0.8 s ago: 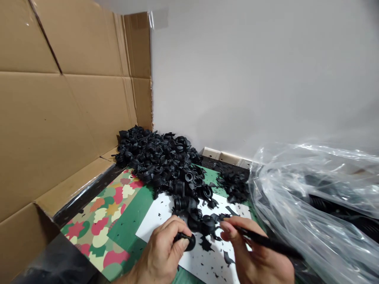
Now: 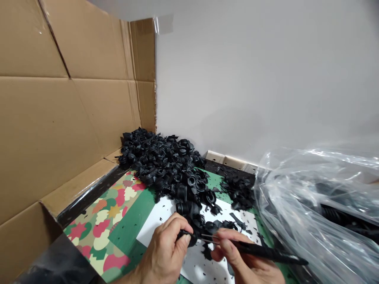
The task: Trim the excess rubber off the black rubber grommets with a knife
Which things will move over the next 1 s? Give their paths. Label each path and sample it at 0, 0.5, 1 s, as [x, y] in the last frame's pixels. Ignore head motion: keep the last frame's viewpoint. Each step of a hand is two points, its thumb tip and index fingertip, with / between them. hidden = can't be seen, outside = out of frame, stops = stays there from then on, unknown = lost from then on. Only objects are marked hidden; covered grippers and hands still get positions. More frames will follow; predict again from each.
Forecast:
left hand: [185, 234]/[192, 237] [186, 237]/[195, 240] [188, 245]/[196, 247]

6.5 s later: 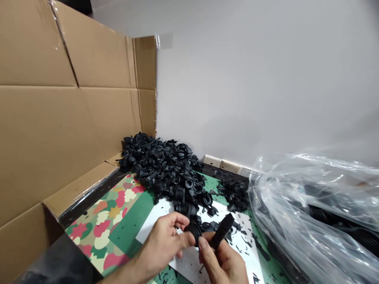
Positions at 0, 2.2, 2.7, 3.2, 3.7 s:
black-handled trimming knife: [219, 235] hidden hidden [271, 246] [214, 234]
ribbed black rubber grommet: [193, 234] [186, 238] [186, 240] [188, 244] [185, 240]
left hand: [198, 236]/[191, 226] [190, 241]/[192, 238] [191, 246]/[191, 239] [190, 250]/[190, 245] [192, 246]/[190, 241]

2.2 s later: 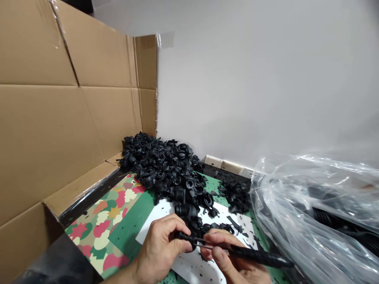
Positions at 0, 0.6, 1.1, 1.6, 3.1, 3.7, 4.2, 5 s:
black-handled trimming knife: hidden hidden [274, 250] [215, 236] hidden hidden [273, 262] hidden
ribbed black rubber grommet: [186, 240] [187, 242] [188, 246] [186, 241] [184, 240] [184, 242] [196, 263] [182, 242]
left hand: [190, 243]/[192, 240] [191, 248]/[192, 241] [190, 252]/[191, 248] [192, 248]/[190, 243] [188, 246]/[191, 237] [193, 249]/[194, 242] [197, 268]/[199, 262] [185, 252]/[188, 240]

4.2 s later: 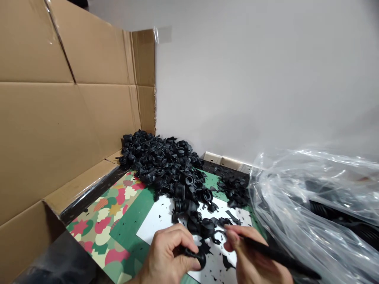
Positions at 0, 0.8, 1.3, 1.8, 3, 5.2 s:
black-handled trimming knife: [269, 253] hidden hidden [212, 230] [215, 232] [301, 239]
ribbed black rubber grommet: [195, 256] [182, 236] [180, 232] [186, 233] [194, 239] hidden
left hand: [196, 261]/[198, 256] [185, 246]/[187, 235] [183, 244]/[185, 228] [192, 249]/[189, 228] [202, 245]/[192, 234] [212, 226]/[210, 222]

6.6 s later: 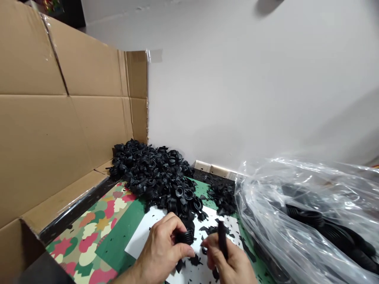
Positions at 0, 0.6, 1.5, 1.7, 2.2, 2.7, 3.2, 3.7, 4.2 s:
black-handled trimming knife: [223, 241] [198, 223] [219, 218] [223, 221] [206, 229] [228, 221] [199, 228] [212, 214] [195, 236]
ribbed black rubber grommet: [185, 236] [185, 237] [177, 220] [175, 221] [184, 229] [173, 232] [180, 221] [156, 215] [167, 224]
cluster of untrimmed black grommets joined by excess rubber: [182, 215] [180, 215] [184, 221] [185, 223] [190, 242] [193, 251] [187, 256] [198, 235] [203, 227]
left hand: [187, 248]/[184, 241] [182, 246]/[184, 253] [178, 214]/[173, 218] [177, 213]/[175, 209] [192, 225]/[185, 225] [177, 229]/[174, 220] [182, 218]/[178, 213] [153, 206]/[154, 206] [169, 214]/[168, 216]
right hand: [206, 234]/[204, 250] [196, 218]/[195, 229] [207, 216]/[207, 224] [204, 218]/[202, 213] [194, 222]/[191, 232] [213, 217]/[211, 215] [189, 224]/[188, 230] [211, 210]/[211, 217] [193, 222]/[183, 219]

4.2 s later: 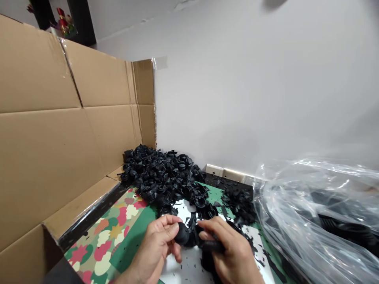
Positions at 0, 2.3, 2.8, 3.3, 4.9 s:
black-handled trimming knife: [212, 247] [231, 265] [214, 277] outside [199, 279]
ribbed black rubber grommet: [182, 234] [179, 233] [175, 235] [188, 244] [186, 242]
left hand: [183, 223]/[182, 224] [173, 224]/[176, 228] [172, 227]/[178, 237] [188, 243]/[191, 241] [183, 235]/[183, 247]
right hand: [209, 232]/[198, 228] [213, 251]/[213, 265] unknown

